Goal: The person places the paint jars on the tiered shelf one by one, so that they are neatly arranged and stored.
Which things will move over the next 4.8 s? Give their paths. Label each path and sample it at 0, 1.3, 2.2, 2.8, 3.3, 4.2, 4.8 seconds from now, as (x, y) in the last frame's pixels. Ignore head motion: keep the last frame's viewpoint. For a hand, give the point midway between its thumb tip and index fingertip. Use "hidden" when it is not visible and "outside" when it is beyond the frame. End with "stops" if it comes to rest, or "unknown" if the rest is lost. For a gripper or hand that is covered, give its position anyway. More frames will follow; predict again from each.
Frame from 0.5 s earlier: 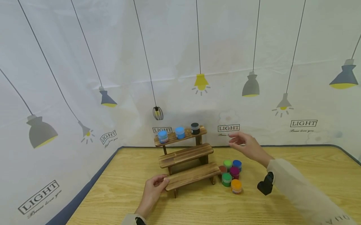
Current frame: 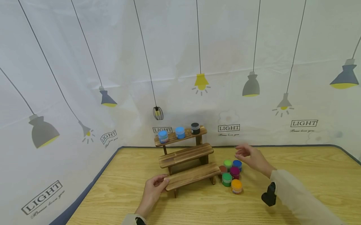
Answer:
dark blue paint jar: (237, 166) (237, 165) (243, 166) (246, 171) (246, 172) (248, 173) (247, 169)
right hand: (233, 150) (233, 161) (238, 163) (242, 168) (241, 168) (242, 169) (242, 164)

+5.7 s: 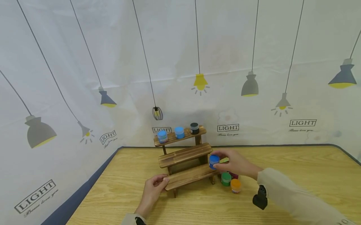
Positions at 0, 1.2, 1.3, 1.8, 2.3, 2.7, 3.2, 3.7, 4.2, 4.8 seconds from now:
dark blue paint jar: (214, 162) (177, 153) (175, 154) (169, 156) stops
right hand: (211, 158) (175, 149) (174, 149) (169, 152) (168, 153) (168, 153) (168, 154) (169, 152) (178, 153) (206, 152)

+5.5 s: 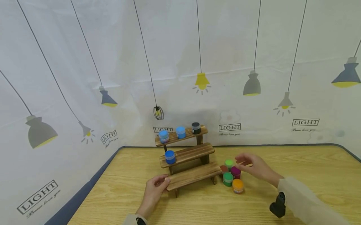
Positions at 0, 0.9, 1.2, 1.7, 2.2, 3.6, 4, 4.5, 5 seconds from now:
magenta paint jar: (236, 173) (236, 172) (236, 171) (241, 172) (245, 173) (243, 165) (233, 163) (214, 158) (197, 152)
right hand: (233, 160) (232, 167) (231, 168) (236, 169) (240, 169) (237, 161) (228, 158) (210, 155) (193, 149)

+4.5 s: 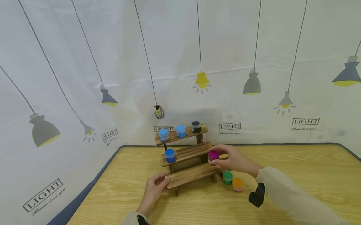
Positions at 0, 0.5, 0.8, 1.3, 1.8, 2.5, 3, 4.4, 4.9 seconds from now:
magenta paint jar: (214, 157) (197, 151) (191, 149) (188, 150) stops
right hand: (209, 154) (193, 148) (188, 145) (185, 147) (183, 148) (183, 148) (184, 148) (222, 153) (228, 154)

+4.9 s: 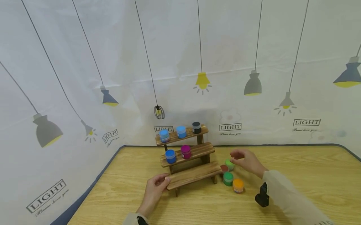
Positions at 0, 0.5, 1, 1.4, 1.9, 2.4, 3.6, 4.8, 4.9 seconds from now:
lime green paint jar: (230, 165) (230, 165) (230, 164) (230, 165) (234, 166) (237, 167) (238, 168) (222, 154) (219, 152)
right hand: (228, 155) (226, 158) (225, 159) (226, 160) (230, 160) (233, 163) (234, 164) (218, 151) (216, 149)

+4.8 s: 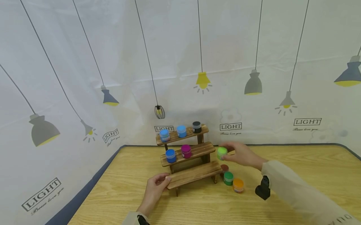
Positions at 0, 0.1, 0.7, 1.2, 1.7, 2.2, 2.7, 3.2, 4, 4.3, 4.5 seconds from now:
lime green paint jar: (222, 153) (219, 152) (207, 147) (203, 146) stops
right hand: (218, 151) (216, 149) (205, 144) (202, 143) (201, 143) (201, 144) (204, 141) (217, 146) (222, 159) (221, 162) (220, 164)

